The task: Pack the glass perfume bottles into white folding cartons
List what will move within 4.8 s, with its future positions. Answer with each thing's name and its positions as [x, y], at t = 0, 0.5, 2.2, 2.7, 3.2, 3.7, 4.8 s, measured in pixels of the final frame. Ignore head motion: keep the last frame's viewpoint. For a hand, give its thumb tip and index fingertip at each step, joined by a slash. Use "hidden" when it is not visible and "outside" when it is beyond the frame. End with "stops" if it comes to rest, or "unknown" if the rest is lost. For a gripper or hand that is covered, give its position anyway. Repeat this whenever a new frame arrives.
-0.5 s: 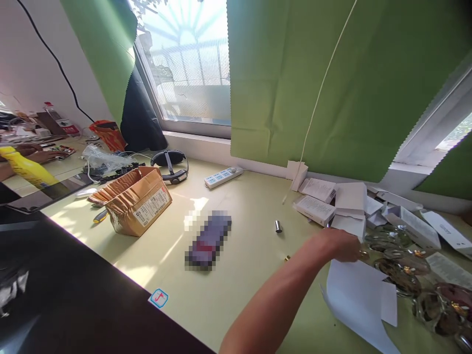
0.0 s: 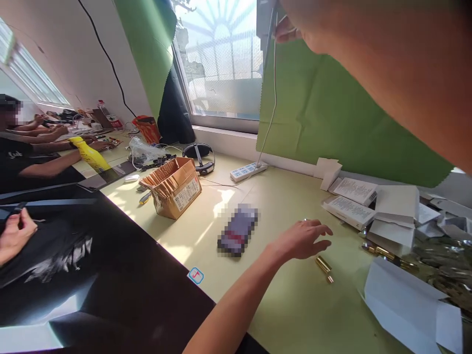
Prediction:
white charger with cable: hidden [262, 170] hidden [237, 172] stops
left hand: [333, 245]/[333, 236] [316, 232]/[316, 223] [235, 184]/[230, 171] [235, 186]/[230, 171] [235, 186]/[229, 170] [234, 187]/[230, 171] [233, 183]/[228, 167]

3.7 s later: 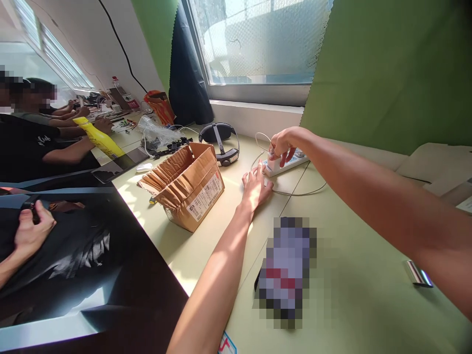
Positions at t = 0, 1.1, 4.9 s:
left hand: [269, 184]/[263, 161] [269, 179]/[261, 155] outside

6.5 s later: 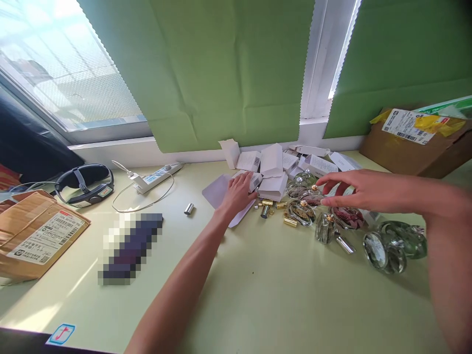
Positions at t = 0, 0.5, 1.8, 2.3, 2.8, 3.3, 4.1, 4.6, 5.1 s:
white carton with red flower picture: [252, 182] [248, 165] [312, 160] [314, 167] [292, 178] [292, 173] [276, 146] [211, 166] [202, 173]
silver bottle cap: [189, 209] [189, 209] [183, 183] hidden hidden hidden hidden hidden hidden
white carton with barcode: [249, 160] [252, 156] [240, 169] stops
left hand: [256, 192]/[255, 174] [245, 171]/[242, 159] [192, 180]/[188, 176] [275, 171]/[281, 160] [266, 189]/[278, 167] [269, 185]/[277, 160] [247, 162]/[256, 144] [191, 170]/[186, 156] [224, 175]/[223, 164]
right hand: [319, 199]/[317, 188] [314, 194]/[309, 179] [319, 167]/[313, 146] [315, 170]/[312, 154] [306, 180]/[296, 167] [304, 173]/[301, 154] [304, 153]/[306, 124] [381, 146]/[383, 141] unknown

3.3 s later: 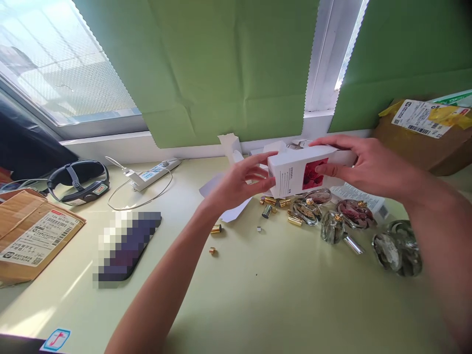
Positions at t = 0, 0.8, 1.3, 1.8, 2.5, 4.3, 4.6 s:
white carton with red flower picture: [306, 171] [297, 139] [210, 162] [200, 170] [200, 170] [200, 170] hidden
white carton with yellow flower picture: [294, 157] [294, 157] [294, 157] [297, 149] [308, 123] [207, 124] [213, 161]
white carton with white flower picture: [361, 158] [361, 158] [361, 158] hidden hidden [351, 159] [369, 143]
left hand: [274, 183]/[282, 155] [250, 157]/[260, 137] [189, 166]/[183, 152] [224, 172]/[223, 160] [303, 160]/[296, 142] [204, 141]/[202, 141] [218, 173]/[217, 172]
right hand: [312, 170]/[308, 149] [315, 147]/[318, 114] [395, 140]/[397, 135] unknown

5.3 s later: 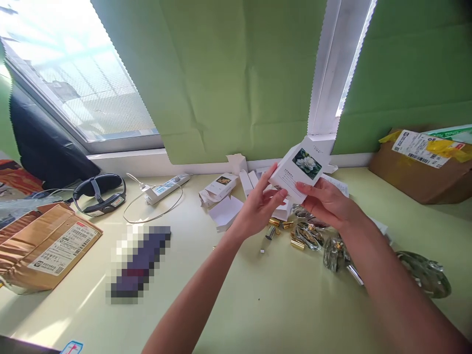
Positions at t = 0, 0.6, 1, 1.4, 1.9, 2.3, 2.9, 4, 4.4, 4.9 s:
white carton with white flower picture: [299, 170] [300, 172] [301, 170] [306, 165] [321, 151] [310, 155] [301, 163] [312, 159] [303, 166] [267, 182]
left hand: [286, 194]/[281, 163] [281, 193]/[281, 160] [283, 192]/[278, 163] [283, 197]/[280, 162] [291, 191]/[289, 162] [276, 185]/[284, 174] [289, 192]/[284, 171] [283, 190]/[278, 190] [269, 181]/[274, 179] [256, 176]/[257, 175]
right hand: [298, 183]/[294, 165] [299, 184]/[294, 164] [294, 189]/[291, 165] [299, 179]/[296, 160] [318, 170]/[322, 150] [319, 160]/[311, 155] [310, 167]/[302, 164] [311, 166]/[317, 162] [289, 189]/[283, 168] [290, 206]/[291, 210]

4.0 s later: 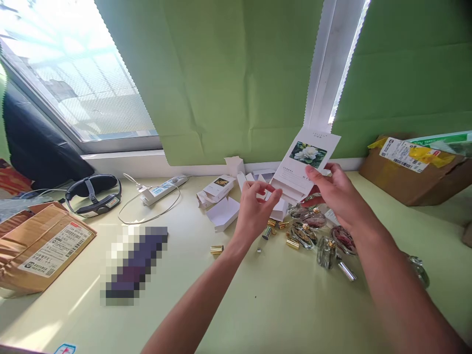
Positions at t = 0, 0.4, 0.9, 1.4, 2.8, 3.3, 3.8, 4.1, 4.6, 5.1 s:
white carton with white flower picture: [305, 162] [301, 164] [268, 177] [244, 204] hidden [194, 184] stops
white carton with green picture: [327, 188] [327, 188] [327, 188] [327, 188] [327, 188] [320, 174] [306, 203] [294, 192] [301, 184] hidden
folded white cardboard insert: hidden hidden hidden hidden hidden hidden [285, 192] [271, 186] [232, 179] [234, 185]
left hand: [280, 191]/[275, 192] [267, 183]/[271, 181] [254, 178]/[255, 177] [239, 180]/[253, 180] unknown
right hand: [305, 169]/[310, 166] [285, 189]/[280, 171] [286, 204]/[287, 209] [252, 234]/[249, 220] [348, 185]/[351, 178] [322, 190]/[321, 166] [313, 210]/[303, 176] [314, 197]/[300, 165] [329, 178]/[320, 175] [324, 187]/[316, 187]

